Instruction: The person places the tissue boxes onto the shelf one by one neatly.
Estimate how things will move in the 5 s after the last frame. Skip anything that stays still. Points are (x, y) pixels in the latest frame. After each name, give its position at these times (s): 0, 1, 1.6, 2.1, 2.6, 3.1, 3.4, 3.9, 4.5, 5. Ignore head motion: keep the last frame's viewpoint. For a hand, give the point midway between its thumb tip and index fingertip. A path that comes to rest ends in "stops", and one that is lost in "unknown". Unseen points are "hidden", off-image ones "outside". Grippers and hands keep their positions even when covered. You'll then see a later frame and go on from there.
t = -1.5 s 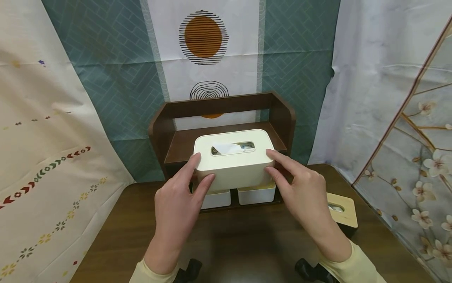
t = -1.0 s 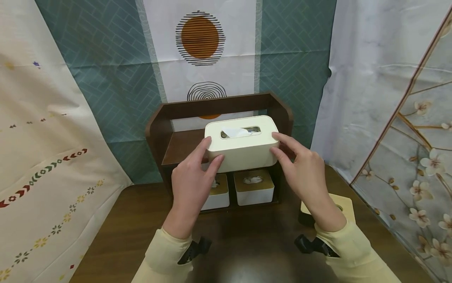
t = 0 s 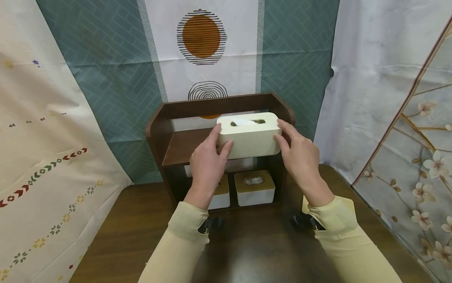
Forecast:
left hand: (224, 134) (224, 150) (227, 148) (227, 147) (227, 148) (225, 149) (228, 154) (246, 171) (267, 186) (285, 197)
right hand: (276, 128) (275, 147) (277, 147) (277, 146) (277, 146) (279, 148) (281, 153) (283, 171) (299, 188) (320, 198)

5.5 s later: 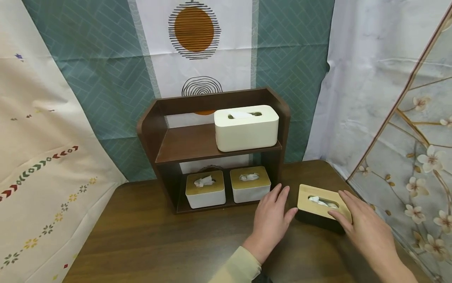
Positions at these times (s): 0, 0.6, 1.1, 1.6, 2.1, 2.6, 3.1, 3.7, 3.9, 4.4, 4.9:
black tissue box with wooden lid: (323, 208) (323, 208) (322, 207) (321, 206) (322, 207) (320, 207) (316, 207) (310, 200) (306, 198) (298, 196) (286, 197)
left hand: (291, 198) (298, 201) (303, 206) (304, 209) (303, 210) (301, 209) (297, 207) (290, 201) (286, 201) (276, 201) (264, 202)
right hand: (332, 202) (341, 209) (338, 211) (337, 214) (338, 214) (337, 214) (335, 211) (331, 206) (328, 205) (320, 204) (309, 203)

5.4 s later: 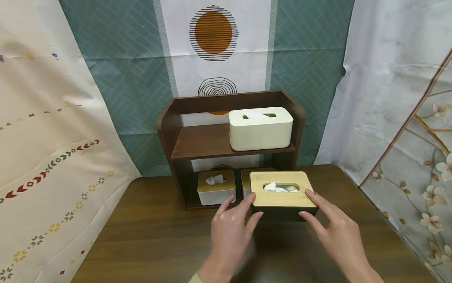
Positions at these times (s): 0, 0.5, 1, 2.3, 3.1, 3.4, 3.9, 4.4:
black tissue box with wooden lid: (282, 195) (261, 192) (237, 184) (201, 152) (200, 146) (200, 145) (201, 141) (201, 139)
left hand: (257, 204) (236, 204) (209, 200) (173, 164) (174, 155) (174, 159) stops
right hand: (303, 204) (281, 199) (257, 192) (217, 155) (221, 148) (225, 155) stops

